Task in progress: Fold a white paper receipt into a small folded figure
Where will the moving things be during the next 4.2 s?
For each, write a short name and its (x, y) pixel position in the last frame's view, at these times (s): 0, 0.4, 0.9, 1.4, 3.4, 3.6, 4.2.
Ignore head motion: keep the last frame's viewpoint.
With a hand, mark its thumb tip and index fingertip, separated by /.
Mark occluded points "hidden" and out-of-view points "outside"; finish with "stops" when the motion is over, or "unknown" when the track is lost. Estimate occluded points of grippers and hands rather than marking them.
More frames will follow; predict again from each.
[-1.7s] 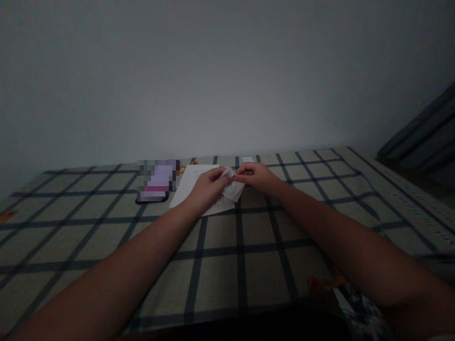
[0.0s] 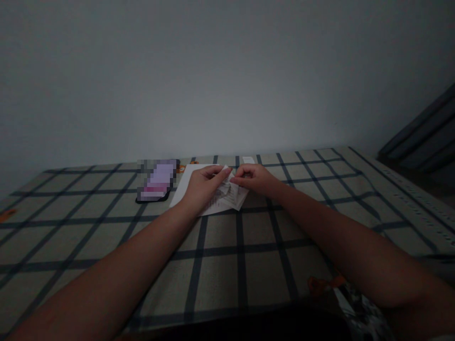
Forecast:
folded white paper receipt: (232, 190) (232, 193) (232, 193) (232, 192) (232, 180) stops
right hand: (232, 182)/(238, 183) (231, 184)/(237, 184) (231, 184)/(237, 184) (231, 183)/(237, 183) (234, 173)/(237, 176) stops

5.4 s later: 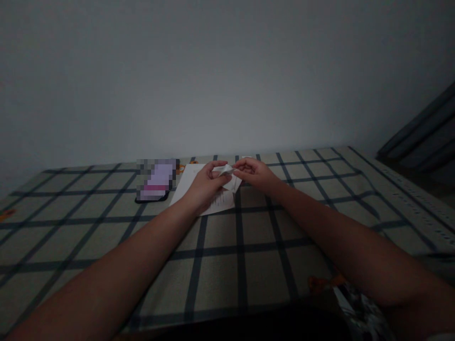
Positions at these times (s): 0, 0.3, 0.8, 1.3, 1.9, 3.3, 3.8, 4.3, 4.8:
left hand: (234, 178)/(228, 165) (235, 178)/(228, 164) (235, 178)/(228, 164) (232, 178)/(228, 164) (233, 177)/(228, 165) (232, 172)/(220, 157) stops
right hand: (234, 174)/(234, 170) (234, 175)/(234, 169) (234, 174)/(233, 170) (233, 175)/(235, 172) (234, 175)/(233, 172) (232, 175)/(234, 180) (232, 176)/(238, 183) stops

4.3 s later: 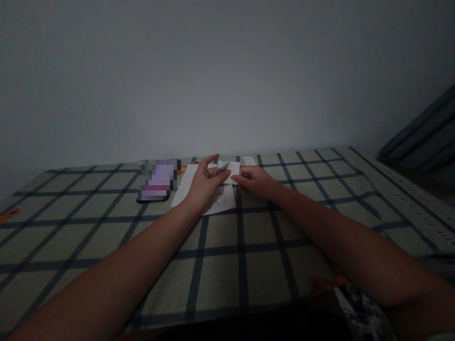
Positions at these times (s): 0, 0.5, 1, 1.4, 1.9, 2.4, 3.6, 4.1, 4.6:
folded white paper receipt: (228, 170) (228, 170) (225, 168) (228, 170) (227, 169) (230, 174) (232, 179) (231, 177) (230, 183)
left hand: (231, 172)/(220, 157) (232, 172)/(221, 157) (227, 169)/(217, 156) (231, 171)/(220, 157) (230, 170)/(219, 157) (234, 176)/(226, 159) (234, 176)/(233, 172) (231, 172)/(231, 173) unknown
right hand: (232, 178)/(241, 186) (232, 177)/(240, 187) (231, 184)/(238, 187) (233, 176)/(239, 188) (233, 181)/(237, 188) (236, 172)/(237, 166) (235, 174)/(236, 174) (236, 174)/(236, 175) (239, 179)/(237, 178)

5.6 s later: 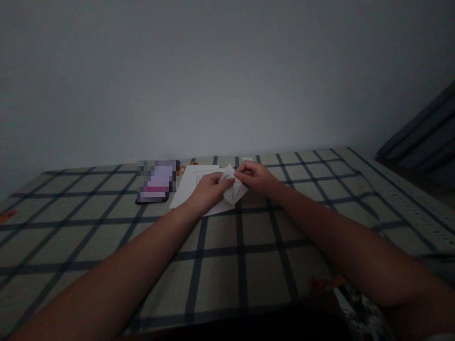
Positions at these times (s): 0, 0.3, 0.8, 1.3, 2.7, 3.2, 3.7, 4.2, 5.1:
folded white paper receipt: (233, 187) (234, 190) (234, 190) (232, 178) (233, 177) (233, 178) (233, 178) (236, 184) (236, 186)
left hand: (235, 180)/(236, 183) (238, 184)/(235, 190) (240, 190)/(234, 195) (230, 171)/(231, 175) (230, 171)/(230, 171) (230, 172)/(230, 171) (230, 172)/(230, 172) (234, 177)/(232, 179) (234, 177)/(234, 181)

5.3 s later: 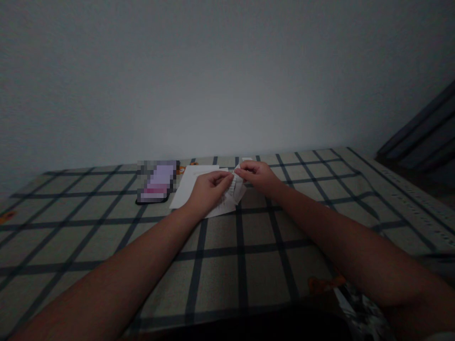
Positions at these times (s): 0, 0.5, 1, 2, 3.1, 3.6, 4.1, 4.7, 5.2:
folded white paper receipt: (236, 186) (236, 188) (234, 182) (233, 177) (236, 177) stops
left hand: (234, 177)/(236, 178) (235, 179)/(235, 186) (231, 174)/(233, 176) (231, 172)/(231, 172) (233, 175)/(230, 161) stops
right hand: (236, 172)/(238, 178) (236, 169)/(240, 178) (235, 170)/(236, 174) (234, 174)/(238, 173) (235, 173)/(237, 172) (235, 173)/(244, 174) stops

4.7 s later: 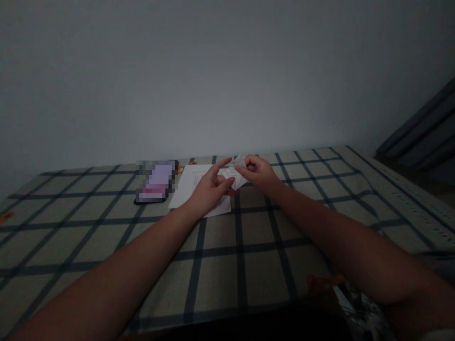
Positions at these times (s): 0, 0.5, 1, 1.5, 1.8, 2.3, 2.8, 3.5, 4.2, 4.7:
folded white paper receipt: (235, 174) (234, 173) (235, 173) (235, 172) (236, 172) (236, 178) (234, 181) (231, 177) (230, 183) (229, 177)
left hand: (236, 181)/(231, 160) (237, 183)/(231, 160) (238, 184)/(232, 162) (239, 184)/(232, 160) (240, 187)/(232, 161) (232, 176)/(231, 162) (230, 175)/(231, 170) (229, 175)/(226, 163) (230, 174)/(231, 179) (229, 172)/(230, 177)
right hand: (236, 169)/(246, 172) (236, 167)/(245, 171) (236, 168)/(244, 171) (237, 167)/(246, 171) (237, 166)/(246, 170) (234, 173)/(242, 174) (233, 176)/(235, 171) (232, 174)/(233, 172) (229, 174)/(236, 179) (232, 172)/(236, 177)

